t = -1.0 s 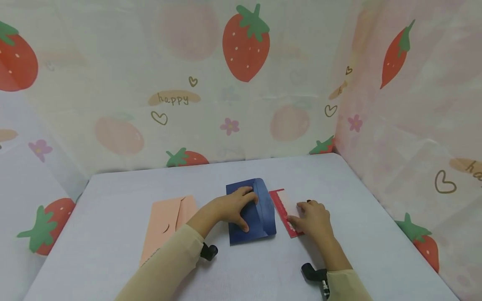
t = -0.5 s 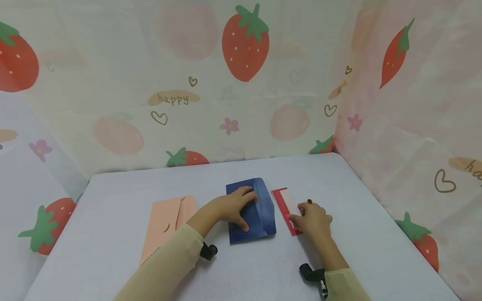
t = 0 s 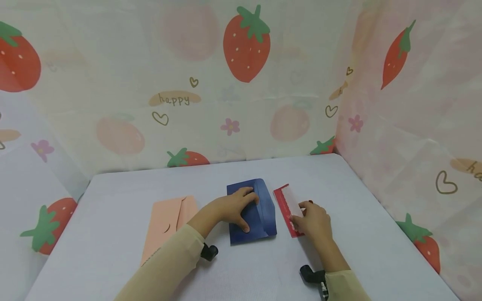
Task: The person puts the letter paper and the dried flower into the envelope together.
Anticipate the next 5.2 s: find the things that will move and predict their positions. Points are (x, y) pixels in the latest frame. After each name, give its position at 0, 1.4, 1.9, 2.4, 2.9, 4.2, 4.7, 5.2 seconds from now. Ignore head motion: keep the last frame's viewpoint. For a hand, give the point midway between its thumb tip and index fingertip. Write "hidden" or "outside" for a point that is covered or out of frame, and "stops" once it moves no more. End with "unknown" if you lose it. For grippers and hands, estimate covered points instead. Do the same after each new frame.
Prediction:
red and white floral letter paper: (288, 209) (289, 208) (279, 212) (274, 214) (269, 214) (263, 216) stops
right hand: (289, 208) (290, 199) (281, 202) (275, 206) (271, 205) (261, 209) (258, 211) (255, 212)

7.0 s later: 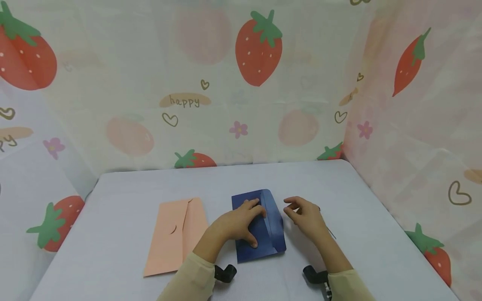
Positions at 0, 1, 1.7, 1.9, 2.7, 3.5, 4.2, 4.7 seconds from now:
dried red flower with thin stem: (322, 220) (322, 220) (319, 210) (319, 210) (319, 206) (312, 203) (290, 199) (281, 201)
right hand: (278, 201) (309, 197) (308, 206) (309, 206) (310, 199) (302, 188) (284, 182) (276, 190)

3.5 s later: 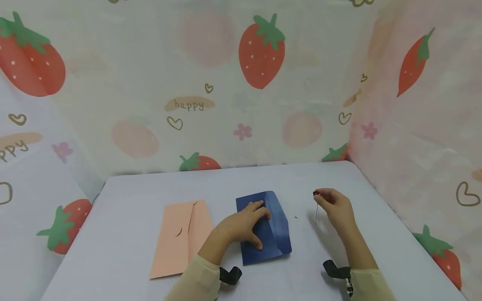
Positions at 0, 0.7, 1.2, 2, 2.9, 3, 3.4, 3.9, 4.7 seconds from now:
dried red flower with thin stem: (317, 205) (295, 201) (285, 203) (274, 206) hidden hidden hidden hidden hidden
right hand: (307, 190) (288, 184) (281, 192) (269, 201) (264, 208) stops

